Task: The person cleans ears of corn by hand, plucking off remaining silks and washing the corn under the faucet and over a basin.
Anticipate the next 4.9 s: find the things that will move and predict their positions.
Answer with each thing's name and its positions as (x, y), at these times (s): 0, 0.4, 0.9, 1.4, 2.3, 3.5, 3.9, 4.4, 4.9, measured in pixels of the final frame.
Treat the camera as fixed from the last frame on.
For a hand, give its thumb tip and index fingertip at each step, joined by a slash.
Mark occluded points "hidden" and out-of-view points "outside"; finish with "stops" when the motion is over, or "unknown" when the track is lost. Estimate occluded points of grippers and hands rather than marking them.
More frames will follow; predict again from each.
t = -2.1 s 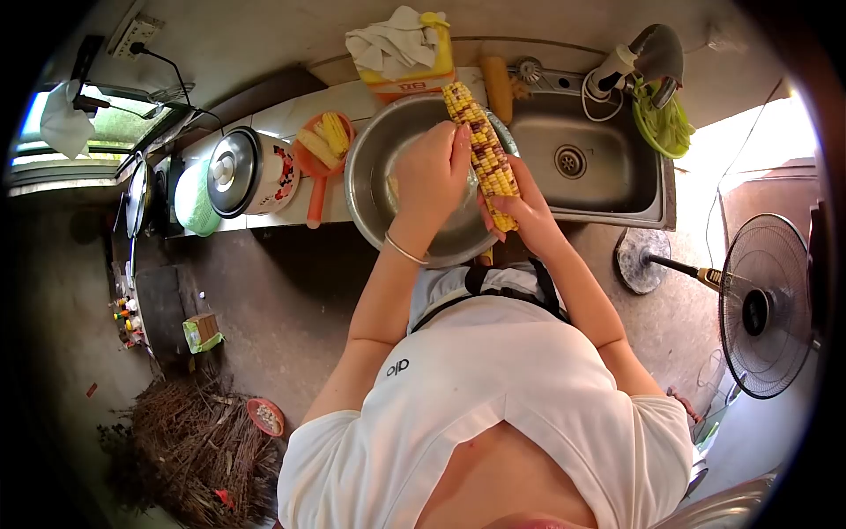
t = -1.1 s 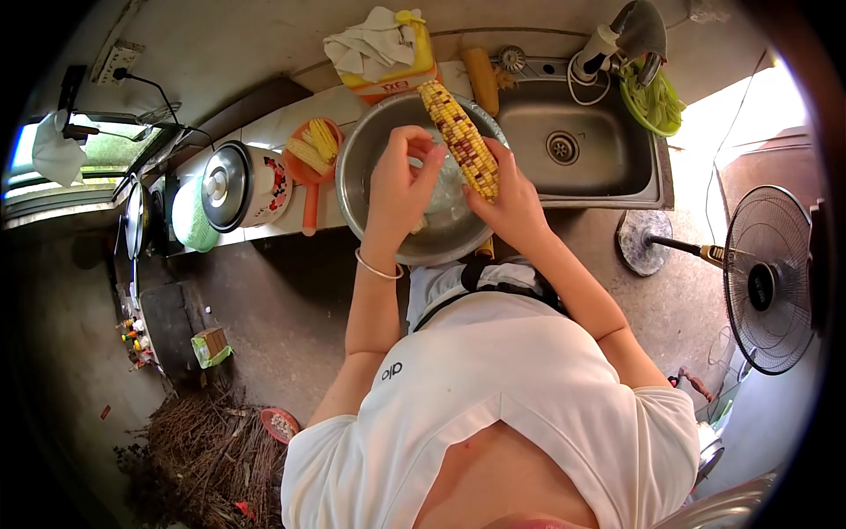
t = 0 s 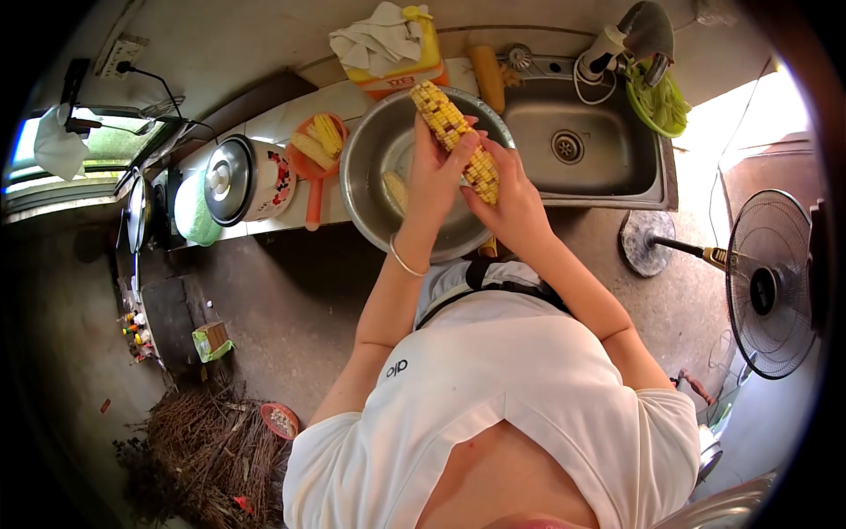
yellow and purple ear of corn: (457, 140) (462, 139) (464, 137) (464, 131) (456, 122) (449, 140) stops
left hand: (457, 127)/(453, 107) (466, 133)/(449, 98) (461, 141)/(427, 96) (468, 141)/(423, 90) (441, 109)/(420, 116) (457, 130)/(437, 130) (455, 141)/(435, 133) (454, 139)/(436, 132) (429, 123)/(430, 135)
right hand: (469, 193)/(488, 141) (471, 196)/(491, 139) (472, 196)/(490, 138) (472, 190)/(484, 135) (464, 182)/(477, 128) (460, 202)/(478, 143) (465, 199)/(484, 143) stops

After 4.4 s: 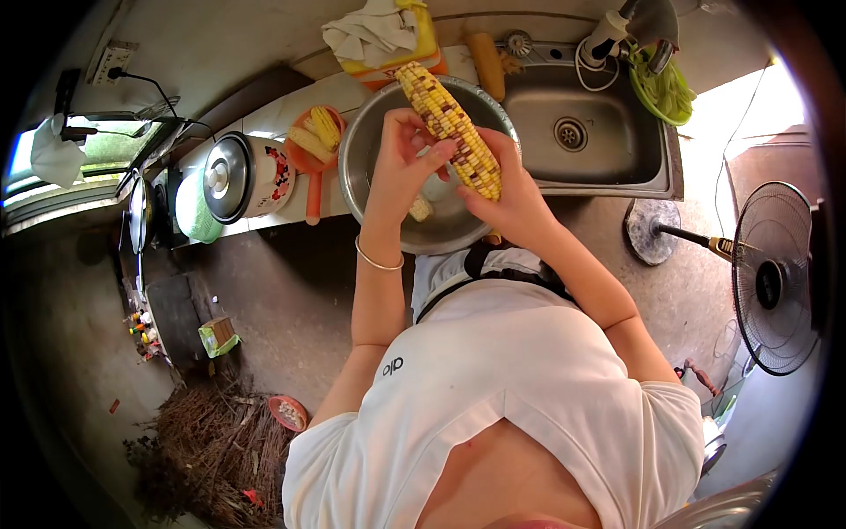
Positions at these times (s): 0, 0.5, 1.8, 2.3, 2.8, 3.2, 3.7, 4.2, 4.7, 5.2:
yellow and purple ear of corn: (451, 130) (449, 127) (461, 134) (459, 118) (447, 112) (432, 119) (415, 151) (421, 162) stops
left hand: (449, 132)/(430, 124) (422, 116)/(424, 127) (409, 117)/(418, 126) (426, 137)/(435, 149) (463, 134)/(442, 110) (448, 143)/(437, 103) (381, 116)/(396, 102) (400, 131)/(402, 109) (403, 131)/(394, 119) (362, 126)/(404, 98)
right hand: (463, 193)/(479, 132) (465, 186)/(479, 127) (483, 174)/(473, 134) (464, 170)/(484, 113) (464, 174)/(476, 116) (454, 183)/(470, 125) (446, 208)/(456, 155) (441, 228)/(456, 163) (447, 230)/(457, 169) (441, 222)/(439, 192)

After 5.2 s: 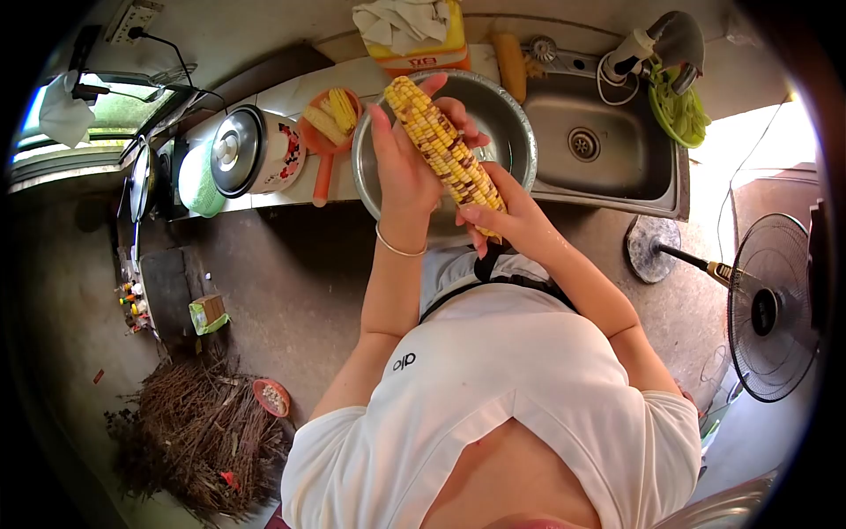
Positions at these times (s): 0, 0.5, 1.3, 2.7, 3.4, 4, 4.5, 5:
yellow and purple ear of corn: (446, 149) (449, 142) (461, 131) (481, 111) (481, 128) (490, 113) (499, 117) (480, 136)
left hand: (400, 102)/(443, 81) (470, 120)/(436, 93) (468, 113)/(440, 70) (454, 97)/(450, 114) (459, 105)/(446, 110) (440, 91)/(440, 95) (476, 110)/(462, 114) (469, 110)/(453, 122)
right hand: (464, 211)/(462, 181) (467, 200)/(483, 161) (476, 197)/(472, 166) (474, 179)/(491, 151) (466, 196)/(495, 162) (479, 164)/(492, 146) (489, 172)/(514, 148) (469, 194)/(492, 166)

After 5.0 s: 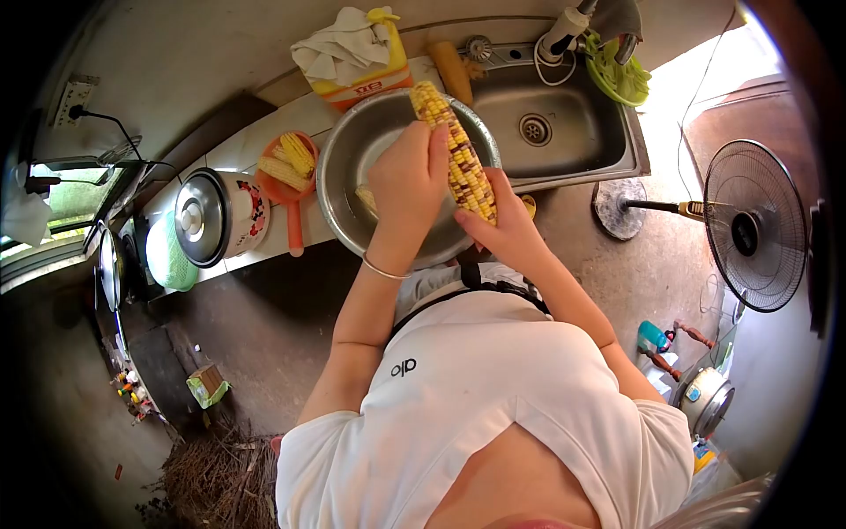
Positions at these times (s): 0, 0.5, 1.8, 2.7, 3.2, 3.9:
yellow and purple ear of corn: (457, 155) (462, 153) (465, 160) (467, 169) (495, 163) (618, 98)
left hand: (444, 132)/(429, 147) (426, 133)/(417, 136) (454, 155)/(437, 160) (408, 141)/(395, 119) (473, 133)/(465, 137) (618, 91)/(600, 70)
right hand: (459, 213)/(471, 180) (470, 210)/(469, 185) (463, 213)/(468, 190) (485, 218)/(505, 178) (516, 208)/(530, 167) (638, 146)/(634, 117)

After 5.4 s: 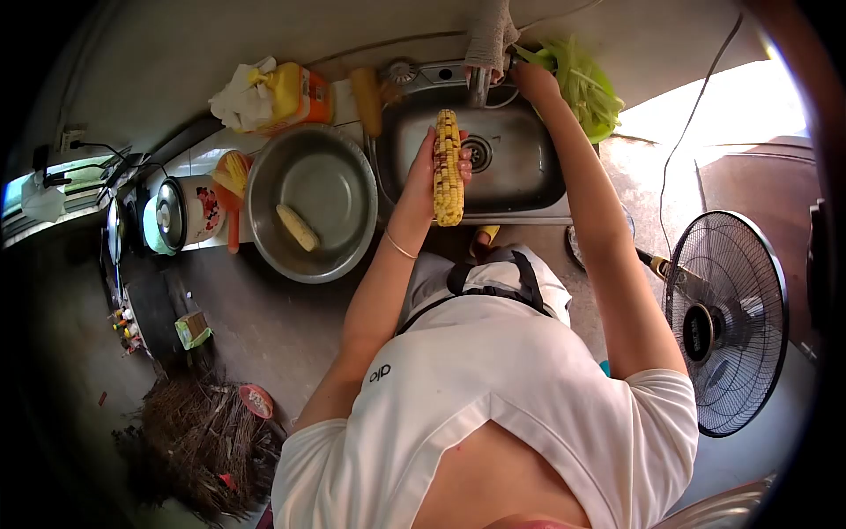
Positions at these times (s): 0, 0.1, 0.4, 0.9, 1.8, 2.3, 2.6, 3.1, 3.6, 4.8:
yellow and purple ear of corn: (448, 168) (449, 165) (459, 159) (470, 149) (474, 136) (472, 159) (476, 161) (471, 165) (469, 165) (467, 156)
left hand: (431, 127)/(467, 134) (430, 126)/(464, 132) (452, 125)/(474, 129) (472, 119)/(473, 128) (469, 115)/(468, 114) (450, 106)/(461, 119) (445, 100)/(461, 111) (451, 104)/(453, 115) (445, 109)/(445, 113) (442, 94)/(466, 111)
right hand: (515, 71)/(520, 74) (513, 79)/(514, 80) (506, 96)/(505, 97) (478, 162)/(481, 169) (490, 131)/(467, 158) (469, 153)/(467, 163) (485, 150)/(467, 175) (477, 149)/(463, 172) (473, 167)/(460, 179) (465, 178)/(464, 173)

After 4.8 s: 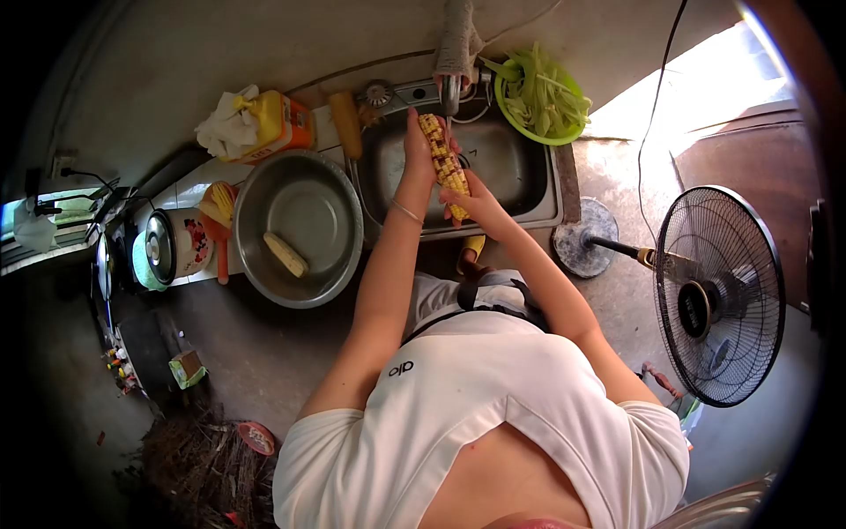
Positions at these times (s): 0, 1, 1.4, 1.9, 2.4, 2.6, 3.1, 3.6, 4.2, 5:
yellow and purple ear of corn: (446, 165) (455, 161) (463, 164) (458, 166) (458, 167) (457, 164) (459, 161) (474, 163) (488, 184) (491, 185)
left hand: (417, 108)/(441, 123) (431, 122)/(438, 121) (434, 121)/(448, 126) (437, 125)/(436, 135) (438, 136)/(438, 141) (428, 119)/(434, 132) (437, 130)/(438, 138) (448, 134)/(435, 139) (455, 159)/(449, 170) (464, 158)/(446, 165)
right hand: (445, 185)/(444, 182) (461, 194)/(476, 171) (470, 199)/(485, 176) (479, 197)/(488, 170) (484, 197)/(489, 168) (485, 193)/(489, 165) (489, 190)/(491, 162) (498, 195)/(502, 166) (516, 216)/(518, 185) (518, 216)/(521, 186)

